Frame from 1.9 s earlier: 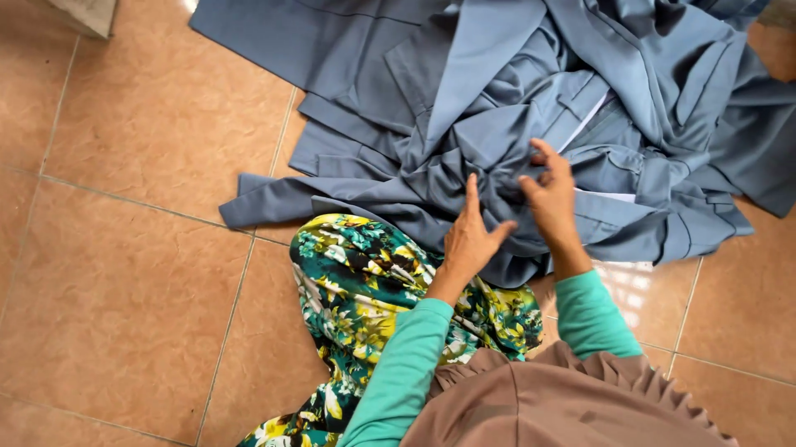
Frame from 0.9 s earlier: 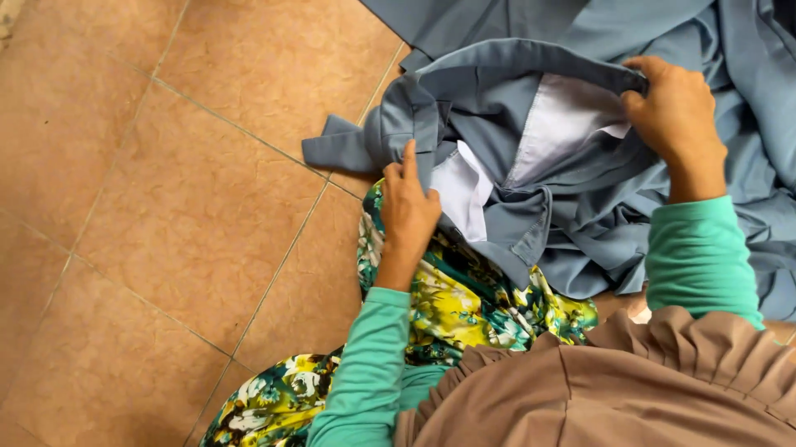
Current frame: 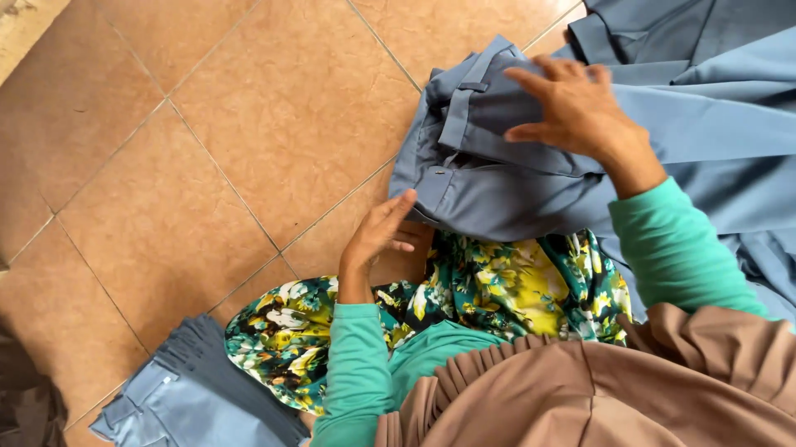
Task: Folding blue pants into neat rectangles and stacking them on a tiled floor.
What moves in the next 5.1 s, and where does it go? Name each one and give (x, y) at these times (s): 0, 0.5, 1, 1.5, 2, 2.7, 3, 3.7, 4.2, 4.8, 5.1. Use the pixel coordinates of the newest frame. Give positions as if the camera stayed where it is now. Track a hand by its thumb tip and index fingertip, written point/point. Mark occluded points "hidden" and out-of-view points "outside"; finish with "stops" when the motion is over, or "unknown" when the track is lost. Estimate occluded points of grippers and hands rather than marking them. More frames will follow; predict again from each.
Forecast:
blue pants: (609, 155) (567, 127) (564, 137) (462, 116) (367, 156) (369, 152) (313, 177) (304, 181) (308, 190) (300, 188) (290, 185)
left hand: (412, 191)/(416, 193) (350, 185)/(351, 179) (374, 179)/(350, 173) (260, 176)/(237, 175) (185, 282)/(175, 301) (283, 228)/(304, 221) (207, 276)/(223, 277) (284, 233)/(300, 235) (298, 249)/(313, 254) (350, 215)/(370, 225) (318, 191)/(339, 189)
right hand: (511, 138)/(507, 71) (475, 165)/(471, 170) (436, 216)/(431, 197) (414, 184)/(383, 171) (345, 231)/(321, 224) (384, 212)/(367, 202) (391, 223)/(361, 208) (400, 161)/(381, 157) (432, 209)/(408, 199) (403, 200)/(399, 199) (405, 205)/(380, 192)

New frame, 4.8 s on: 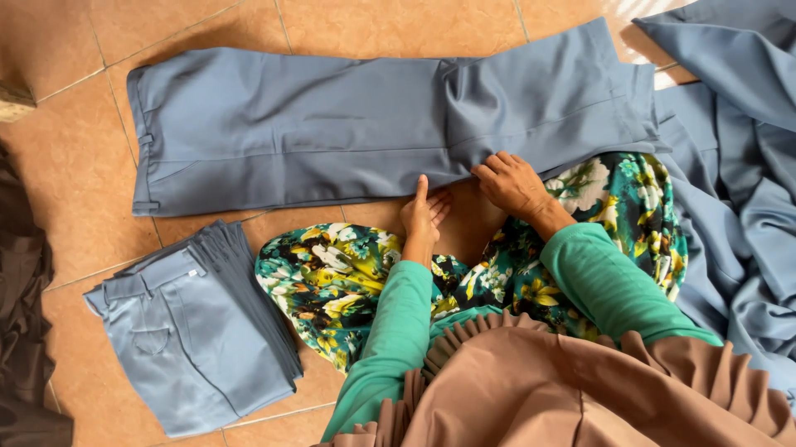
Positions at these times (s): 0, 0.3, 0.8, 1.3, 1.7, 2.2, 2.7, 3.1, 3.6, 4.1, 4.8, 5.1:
blue pants: (392, 128) (385, 121) (318, 136) (313, 138) (315, 140) (312, 140) (412, 121) (468, 108) (378, 111) (365, 124) (477, 115) (432, 120)
left hand: (425, 173)/(434, 190) (405, 138)/(417, 144) (294, 188)/(310, 193) (300, 190)/(315, 198) (300, 182)/(320, 205) (305, 177)/(315, 195) (419, 164)/(434, 174) (503, 150)/(502, 140) (387, 132)/(413, 123) (368, 165)/(354, 156) (508, 179)/(498, 151) (399, 142)/(417, 136)
right hand: (484, 175)/(481, 173) (487, 181)/(471, 160) (469, 166)/(464, 155) (450, 122)/(467, 104) (489, 144)/(502, 135) (470, 141)/(491, 130) (658, 38)/(685, 34) (748, 12)/(753, 0) (446, 77)/(433, 49) (526, 134)/(537, 117) (581, 59)/(572, 11) (431, 114)/(433, 58)

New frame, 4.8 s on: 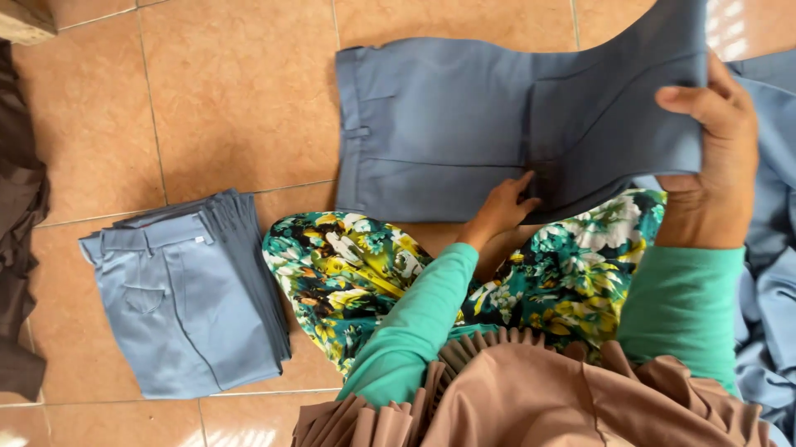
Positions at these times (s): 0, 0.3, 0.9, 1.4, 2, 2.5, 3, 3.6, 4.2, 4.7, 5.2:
blue pants: (522, 130) (475, 126) (464, 138) (461, 136) (425, 161) (431, 123) (447, 119) (472, 135) (479, 120) (491, 114) (489, 109)
left hand: (533, 199)/(528, 168) (434, 142)/(450, 138) (387, 184)/(375, 177) (401, 194)/(363, 184) (366, 198)/(375, 215) (473, 140)/(467, 122) (419, 175)/(415, 172) (423, 188)/(407, 169) (460, 173)/(447, 146) (465, 173)/(453, 144) (464, 172)/(453, 144)
right hand: (658, 99)/(657, 49) (483, 123)/(495, 66) (511, 185)/(518, 154) (484, 220)/(499, 162) (487, 234)/(455, 190) (472, 207)/(479, 190) (492, 193)/(486, 181) (549, 190)/(556, 175) (481, 94)/(484, 76) (458, 68)/(437, 48) (450, 85)/(450, 83)

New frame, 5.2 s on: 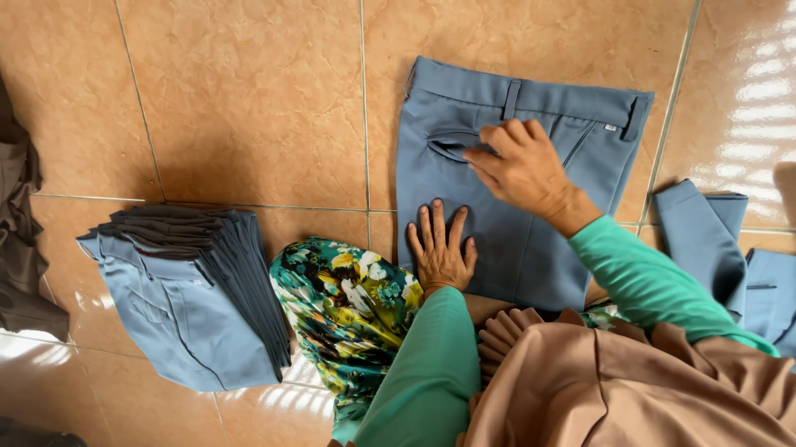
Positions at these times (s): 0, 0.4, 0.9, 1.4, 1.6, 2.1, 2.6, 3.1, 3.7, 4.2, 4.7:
blue pants: (512, 186) (514, 189) (512, 188) (512, 185) (512, 183) (508, 181) (506, 179) (506, 182) (495, 180) (486, 223) (467, 266)
left hand: (470, 238)/(465, 207) (471, 238)/(465, 206) (471, 239)/(465, 208) (472, 238)/(465, 207) (471, 237)/(464, 206) (469, 239)/(462, 208) (469, 239)/(462, 209) (470, 241)/(464, 211) (462, 236)/(453, 204) (448, 285)/(467, 276) (412, 323)/(403, 290)
right hand: (470, 161)/(471, 156) (454, 172)/(480, 171) (498, 134)/(484, 104) (493, 151)/(487, 148) (496, 135)/(510, 125) (448, 208)/(446, 163) (430, 176)/(433, 131) (531, 190)/(556, 151) (558, 258)/(605, 238) (512, 303)/(536, 282) (576, 247)/(575, 238)

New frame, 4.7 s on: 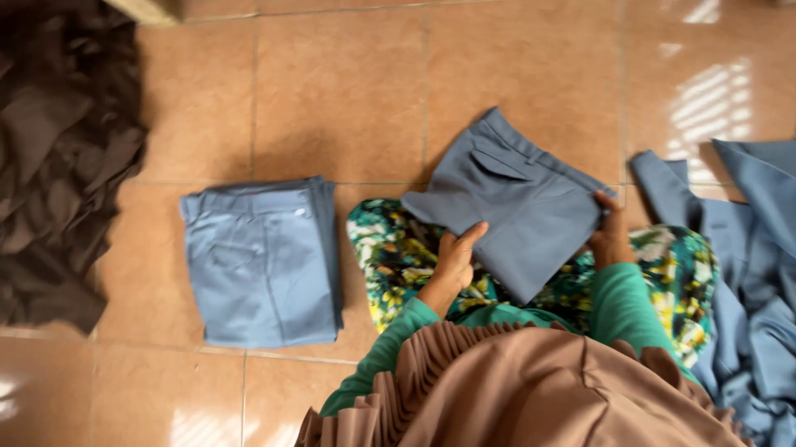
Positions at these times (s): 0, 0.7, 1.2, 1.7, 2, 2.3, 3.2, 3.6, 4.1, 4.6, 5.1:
blue pants: (516, 201) (234, 254) (263, 257) (249, 260) (259, 259) stops
left hand: (488, 221)/(469, 218) (237, 338)/(230, 328) (278, 339)/(254, 361) (285, 224)/(255, 211) (292, 218)/(265, 207) (331, 186)/(307, 164) (480, 176)/(474, 148) (528, 182)/(525, 155) (715, 264)/(742, 240) (741, 338)/(759, 323) (771, 378)/(758, 350)
right hand: (593, 186)/(589, 192) (278, 175)/(285, 148) (308, 200)/(314, 168) (298, 219)/(268, 190) (305, 215)/(278, 187) (344, 184)/(330, 151) (489, 171)/(503, 138) (538, 174)/(560, 145) (728, 252)/(767, 245) outside outside

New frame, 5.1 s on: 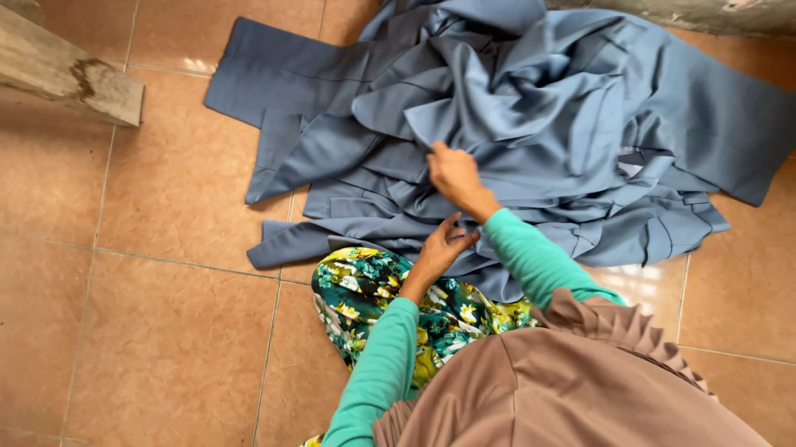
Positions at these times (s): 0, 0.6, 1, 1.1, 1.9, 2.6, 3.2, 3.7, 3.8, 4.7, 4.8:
blue pants: (535, 106) (434, 181) (426, 177) (413, 177) (301, 297) (279, 344) (281, 348) (267, 344) (262, 355) (225, 413) (207, 422)
left hand: (475, 236)/(457, 214) (262, 251)/(248, 257) (314, 274)/(311, 261) (299, 275)/(296, 267) (271, 427)/(267, 431) outside outside outside outside outside outside
right hand: (431, 157)/(436, 155) (362, 197)/(345, 166) (387, 183)/(375, 149) (372, 178)/(361, 140) (250, 360)/(212, 361) outside outside (271, 379)/(279, 373) (277, 360)/(286, 356) (289, 371)/(289, 366) (267, 347)/(270, 342)

